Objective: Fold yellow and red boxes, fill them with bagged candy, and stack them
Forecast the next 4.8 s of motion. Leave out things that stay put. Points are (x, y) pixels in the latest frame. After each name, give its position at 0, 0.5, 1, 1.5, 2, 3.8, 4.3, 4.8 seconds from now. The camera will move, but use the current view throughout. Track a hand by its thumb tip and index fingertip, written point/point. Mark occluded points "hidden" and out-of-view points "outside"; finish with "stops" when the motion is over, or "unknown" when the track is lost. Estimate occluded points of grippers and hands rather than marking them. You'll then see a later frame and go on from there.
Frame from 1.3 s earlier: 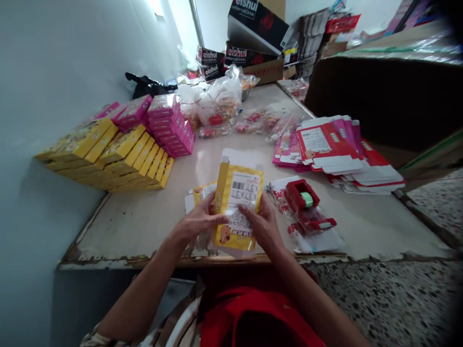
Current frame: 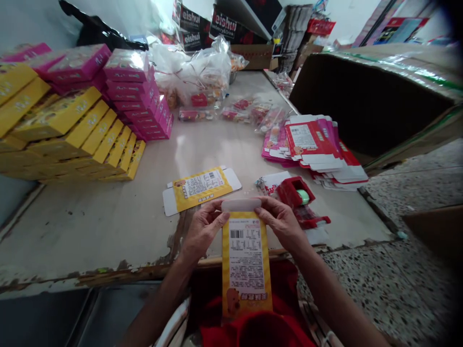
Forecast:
yellow candy box: (245, 262) (245, 262) (252, 261) (249, 254) (269, 264) hidden (146, 180) (155, 188)
clear pack of fries-shaped candy: (198, 114) (198, 114) (198, 114) (198, 114) (198, 114) (185, 108) (186, 98) (149, 149)
left hand: (232, 214)/(229, 203) (237, 208)/(230, 211) (248, 219)/(235, 216) (249, 203)/(243, 204) (286, 214)/(275, 216) unknown
right hand: (255, 208)/(251, 201) (249, 211)/(256, 214) (297, 229)/(293, 204) (320, 212)/(322, 217) (325, 230)/(323, 238) (199, 124)/(188, 109) (203, 114)/(197, 106) (189, 162)/(166, 130)

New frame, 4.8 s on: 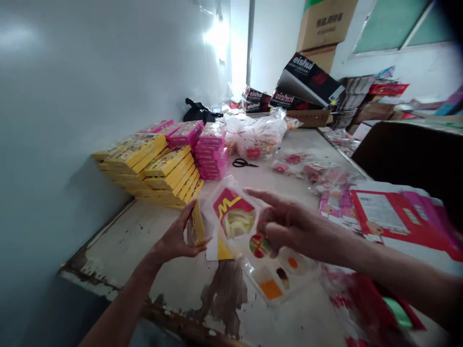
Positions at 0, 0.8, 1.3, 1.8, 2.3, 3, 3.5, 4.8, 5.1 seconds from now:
yellow candy box: (207, 227) (223, 257) (244, 267) (273, 279) (273, 285) (285, 312) (288, 322) outside outside
clear pack of fries-shaped candy: (253, 239) (278, 275) hidden hidden hidden hidden hidden hidden hidden
right hand: (261, 235)/(242, 195) (275, 257)/(275, 226) (277, 290)/(280, 293) (291, 266)/(302, 237) (307, 287)/(300, 282) (309, 320)/(297, 295) (316, 335)/(305, 305) outside/(328, 336) outside

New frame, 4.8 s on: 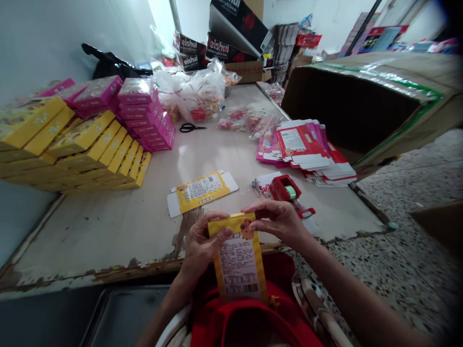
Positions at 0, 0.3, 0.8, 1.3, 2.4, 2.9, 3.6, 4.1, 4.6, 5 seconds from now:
yellow candy box: (237, 258) (237, 261) (246, 252) (257, 252) (286, 265) (91, 128) (79, 126) stops
yellow candy box: (202, 191) (202, 191) (202, 191) (202, 191) (202, 191) (202, 191) (204, 189) (207, 193) (221, 219) (233, 236)
left hand: (230, 230)/(227, 220) (231, 237)/(227, 230) (240, 217)/(243, 219) (260, 214)/(257, 218) (289, 265)/(278, 229) (56, 151)/(63, 137) (209, 198)/(201, 178) (221, 194)/(223, 192) (230, 219)/(227, 220) (229, 234)/(232, 228)
right hand: (249, 229)/(246, 213) (245, 236)/(243, 226) (302, 204)/(302, 209) (315, 223)/(315, 232) (279, 236)/(277, 213) unknown

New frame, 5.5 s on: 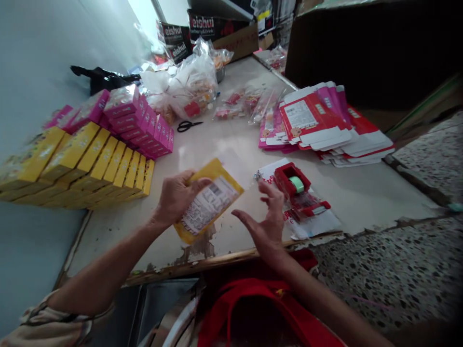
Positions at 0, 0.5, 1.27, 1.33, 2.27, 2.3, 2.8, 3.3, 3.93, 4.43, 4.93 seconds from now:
yellow candy box: (208, 200) (227, 252) (205, 246) (203, 244) (189, 229) (189, 228) (214, 256) (244, 272) (232, 318) (151, 202) (182, 185)
left hand: (213, 185)/(203, 193) (201, 209)/(201, 202) (202, 208)/(204, 215) (204, 206)/(203, 213) unknown
right hand: (230, 212)/(250, 184) (235, 203)/(229, 191) (217, 205)/(219, 210) (214, 203)/(219, 204) (318, 193)/(316, 191) (315, 196)/(314, 197) (327, 220)/(331, 230) (338, 224)/(343, 233) (270, 259)/(262, 220) (247, 151)/(249, 148) (268, 105)/(255, 103)

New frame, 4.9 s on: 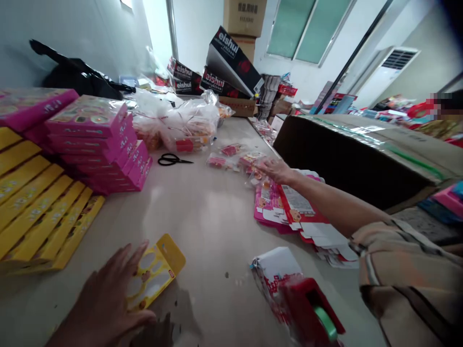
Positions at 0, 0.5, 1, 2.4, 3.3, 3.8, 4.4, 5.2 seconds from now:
yellow candy box: (148, 277) (112, 284) (128, 346) outside hidden hidden hidden outside
clear pack of fries-shaped candy: (257, 168) (229, 197) hidden hidden hidden hidden hidden hidden
left hand: (144, 294)/(142, 245) (128, 315)/(127, 244) outside/(131, 282) outside/(120, 339) unknown
right hand: (271, 176)/(257, 168) (238, 200)/(236, 198) (175, 316)/outside outside/(154, 297) unknown

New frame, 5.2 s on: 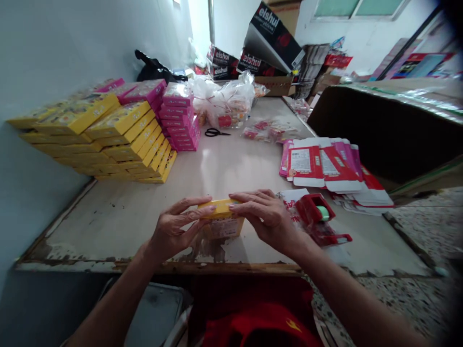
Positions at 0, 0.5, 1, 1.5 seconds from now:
yellow candy box: (220, 218) (256, 257) (276, 278) (287, 289)
left hand: (203, 220)/(213, 212) (247, 225)/(241, 222) (279, 232)/(270, 239) (303, 240)/(293, 248)
right hand: (241, 211)/(227, 210) (344, 214)/(339, 212) (351, 236)/(351, 242) (345, 256)/(350, 264)

